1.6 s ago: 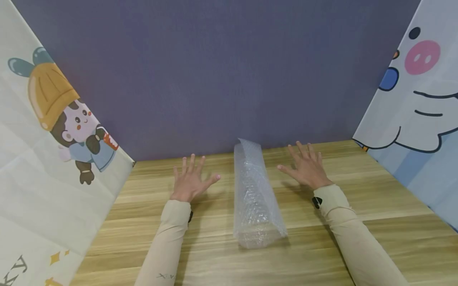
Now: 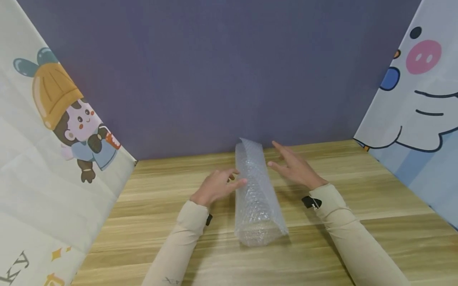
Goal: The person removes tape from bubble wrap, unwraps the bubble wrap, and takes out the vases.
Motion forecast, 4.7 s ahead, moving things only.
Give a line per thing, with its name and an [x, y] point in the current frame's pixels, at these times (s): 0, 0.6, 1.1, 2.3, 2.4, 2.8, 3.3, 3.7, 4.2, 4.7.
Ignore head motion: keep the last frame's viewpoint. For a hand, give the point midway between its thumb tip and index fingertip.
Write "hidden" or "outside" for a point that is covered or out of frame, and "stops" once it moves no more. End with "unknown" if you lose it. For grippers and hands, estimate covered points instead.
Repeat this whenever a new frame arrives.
right hand: [274, 152] [256, 161] [250, 165] [258, 169] [258, 168] [256, 166] [257, 166] [259, 165] stops

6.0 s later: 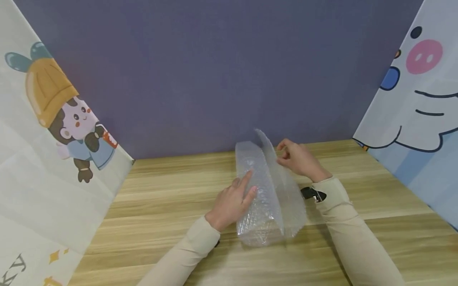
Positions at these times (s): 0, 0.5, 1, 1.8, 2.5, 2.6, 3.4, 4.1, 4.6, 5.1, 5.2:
clear bubble wrap sheet: [265, 193] [269, 193] [272, 192] [273, 192] [274, 192] [274, 192] [274, 193] [273, 198] stops
left hand: [255, 179] [255, 179] [256, 179] [256, 180] [254, 180] [255, 180] [255, 179] [251, 184] [252, 184] [260, 192] [264, 196]
right hand: [280, 156] [288, 158] [292, 167] [294, 172] [298, 172] [300, 169] [282, 176] [280, 192] stops

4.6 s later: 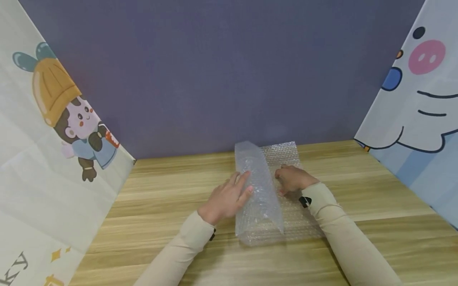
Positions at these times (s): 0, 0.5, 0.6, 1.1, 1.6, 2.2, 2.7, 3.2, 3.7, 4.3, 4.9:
left hand: [254, 180] [262, 187] [266, 191] [280, 212] [274, 209] [272, 197] [270, 190] [264, 184] [257, 179] [250, 172] [241, 163]

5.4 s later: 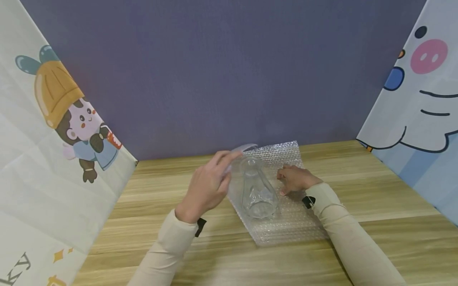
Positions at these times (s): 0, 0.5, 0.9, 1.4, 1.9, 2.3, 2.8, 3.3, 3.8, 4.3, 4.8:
clear bubble wrap sheet: [271, 194] [270, 194] [268, 194] [266, 194] [264, 194] [263, 194] [262, 194] [262, 194] [261, 194] stops
left hand: [237, 162] [235, 170] [237, 174] [232, 172] [226, 166] [226, 164] [225, 165] [217, 177] [217, 174] [213, 177] [212, 179]

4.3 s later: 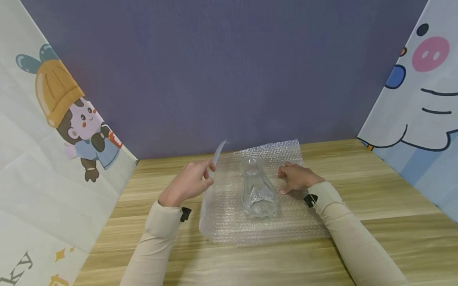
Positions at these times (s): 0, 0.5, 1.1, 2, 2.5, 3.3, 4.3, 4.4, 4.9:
clear bubble wrap sheet: [260, 193] [259, 193] [257, 193] [254, 193] [253, 194] [251, 194] [247, 194] stops
left hand: [214, 176] [213, 178] [208, 184] [203, 189] [197, 192] [191, 191] [187, 192] [187, 191] [213, 187]

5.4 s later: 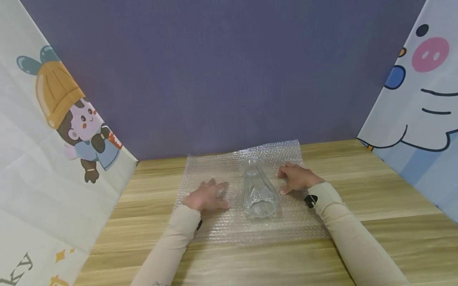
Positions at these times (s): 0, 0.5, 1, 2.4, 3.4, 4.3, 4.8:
right hand: [282, 187] [282, 187] [282, 187] [276, 173] [260, 174] [256, 180] [257, 179]

